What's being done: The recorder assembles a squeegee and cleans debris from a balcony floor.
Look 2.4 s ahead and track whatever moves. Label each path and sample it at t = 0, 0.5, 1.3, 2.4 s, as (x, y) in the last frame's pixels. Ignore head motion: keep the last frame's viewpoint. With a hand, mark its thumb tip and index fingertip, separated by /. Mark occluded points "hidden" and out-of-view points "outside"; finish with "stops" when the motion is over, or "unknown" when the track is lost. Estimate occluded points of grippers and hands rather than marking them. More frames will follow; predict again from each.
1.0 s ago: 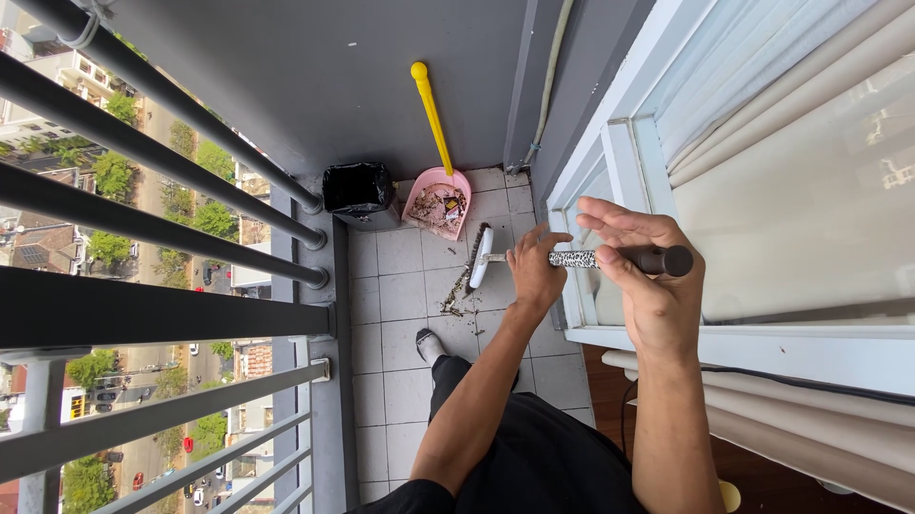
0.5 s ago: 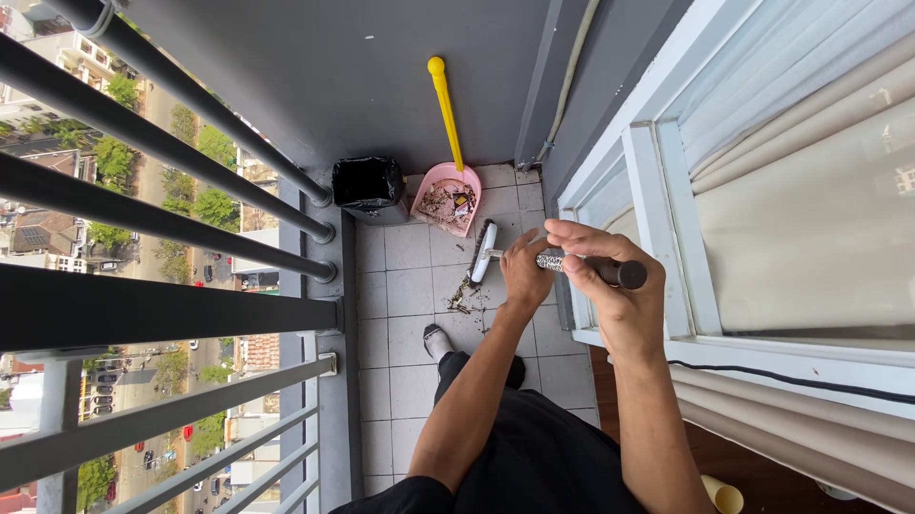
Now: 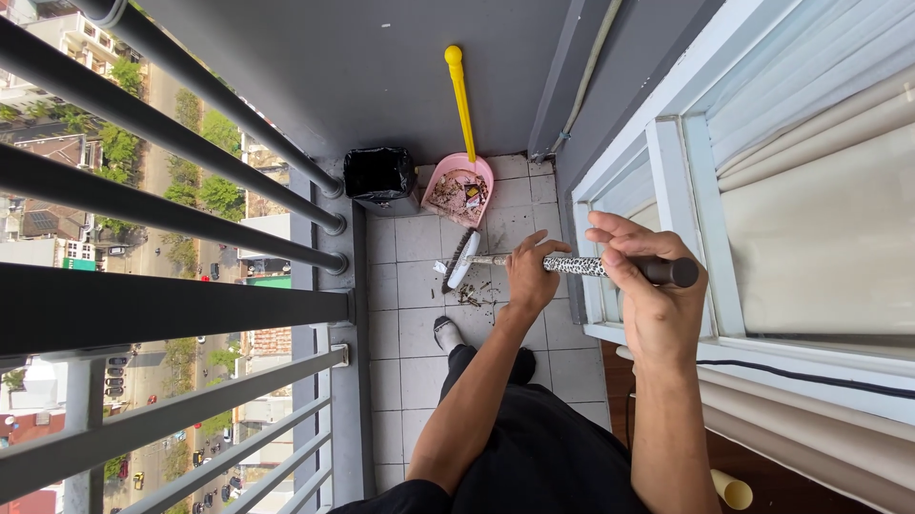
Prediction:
long-handled floor squeegee with speckled pole: (560, 264) (572, 274) (606, 272) (519, 220)
left hand: (547, 271)/(569, 250) (561, 281)/(584, 261) (593, 271)/(607, 252) (528, 235)/(534, 215)
right hand: (608, 253)/(618, 248) (611, 265)/(621, 265) (662, 263)/(680, 255) (521, 190)/(523, 182)

